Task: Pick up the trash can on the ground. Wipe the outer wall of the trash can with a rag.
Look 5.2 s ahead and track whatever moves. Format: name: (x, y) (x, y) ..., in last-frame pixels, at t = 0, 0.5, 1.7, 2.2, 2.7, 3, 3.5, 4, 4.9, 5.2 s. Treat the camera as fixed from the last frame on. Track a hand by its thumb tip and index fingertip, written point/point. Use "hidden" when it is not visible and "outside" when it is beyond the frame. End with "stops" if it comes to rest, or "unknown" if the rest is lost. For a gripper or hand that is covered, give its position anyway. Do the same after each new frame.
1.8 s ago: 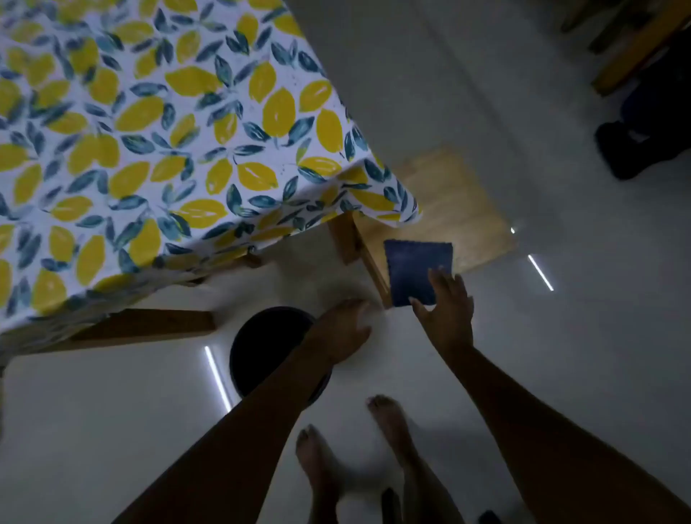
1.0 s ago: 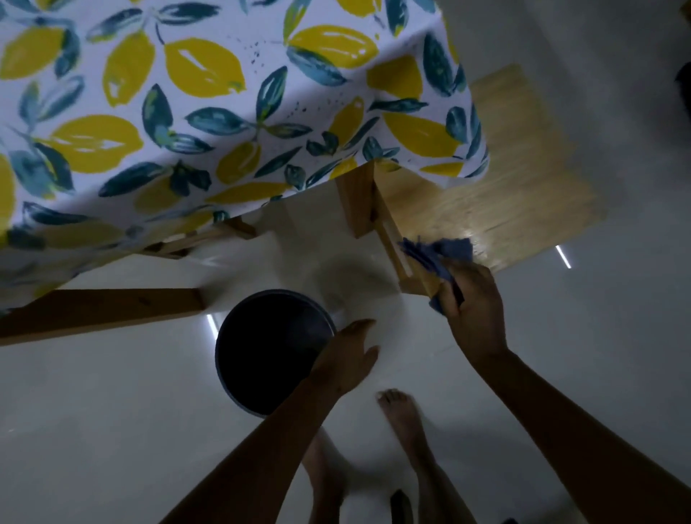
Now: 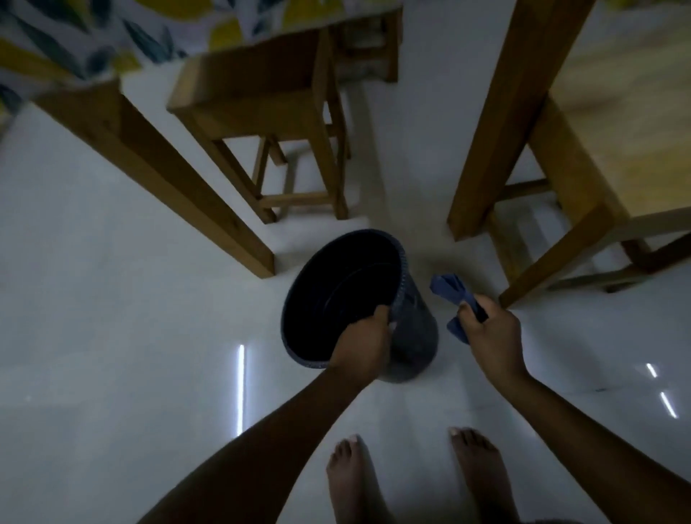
blue rag: (458, 301) (449, 296) (420, 324) (423, 330) (420, 337) (432, 322) (418, 335) (426, 329) (431, 304) (431, 333)
black plastic trash can: (356, 306) (397, 347) (391, 345) (399, 335) (407, 334) (400, 335) (404, 333) (414, 328) (418, 320) (420, 333)
left hand: (390, 323)/(385, 310) (372, 316)/(371, 315) (355, 329)/(353, 327) (364, 308)/(361, 307) (374, 291)/(370, 278) (370, 289)/(368, 281) (371, 292)/(366, 287) (378, 291)/(379, 285) (374, 303)/(377, 309) (379, 286)/(380, 290)
right hand: (464, 306)/(464, 320) (457, 305)/(461, 318) (416, 318)/(420, 302) (402, 334)/(407, 308) (399, 352)/(398, 316) (418, 326)/(422, 303) (393, 351)/(396, 317) (400, 342)/(401, 309) (413, 307)/(413, 280) (406, 350)/(403, 317)

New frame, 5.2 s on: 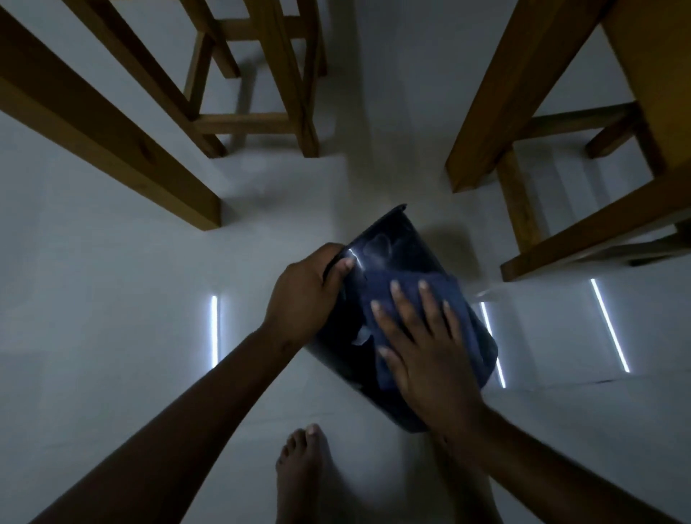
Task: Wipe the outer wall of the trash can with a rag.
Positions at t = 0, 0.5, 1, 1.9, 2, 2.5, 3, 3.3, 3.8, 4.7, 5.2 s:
blue rag: (419, 324) (416, 291) (413, 289) (435, 300) (436, 332) (419, 330) (407, 313) (420, 335) (417, 296) (437, 289) (435, 336)
black plastic trash can: (402, 319) (396, 318) (387, 323) (387, 323) (393, 334) (397, 329) (391, 332) (396, 331) (400, 324) (403, 316) (398, 333)
left hand: (346, 251)/(348, 256) (356, 262)/(356, 254) (341, 256)/(346, 252) (339, 284)/(333, 271) (353, 269)/(348, 256) (355, 264)/(353, 250) (350, 264)/(357, 243) (352, 258)/(358, 251) (348, 270)/(351, 269) (342, 271)/(343, 278) (359, 255)/(368, 252)
right hand: (381, 345)/(379, 297) (396, 304)/(401, 257) (413, 290)/(412, 251) (437, 304)/(434, 266) (417, 345)/(414, 304) (385, 351)/(386, 302) (387, 326)/(396, 277) (379, 361)/(379, 309) (406, 303)/(406, 259) (431, 295)/(453, 252) (404, 350)/(411, 304)

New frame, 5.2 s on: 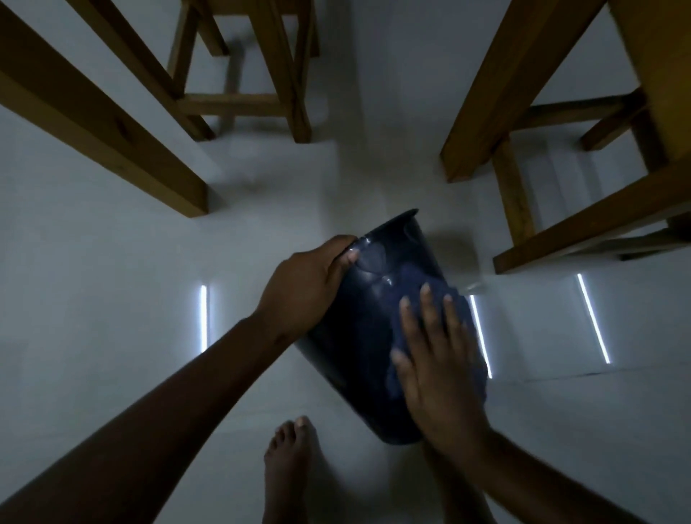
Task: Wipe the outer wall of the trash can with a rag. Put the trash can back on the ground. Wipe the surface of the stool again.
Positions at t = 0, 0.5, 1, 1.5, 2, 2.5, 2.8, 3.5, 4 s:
blue rag: (429, 330) (408, 332) (413, 319) (398, 319) (424, 290) (484, 329) (494, 330) outside outside
black plastic trash can: (391, 326) (389, 324) (399, 309) (398, 312) (391, 340) (320, 228) (342, 235) (362, 274) (362, 274)
left hand: (352, 245)/(361, 242) (357, 249)/(361, 257) (351, 247)/(361, 247) (341, 255)/(353, 254) (337, 264)/(344, 275) (349, 300)/(352, 285) (337, 334)/(364, 315) (468, 308)/(466, 262) outside/(664, 100)
right hand: (396, 344)/(404, 296) (376, 354)/(371, 308) (375, 340)/(379, 288) (367, 354)/(361, 301) (426, 305)/(414, 265) (501, 299)/(486, 266) (516, 294)/(501, 261) outside outside

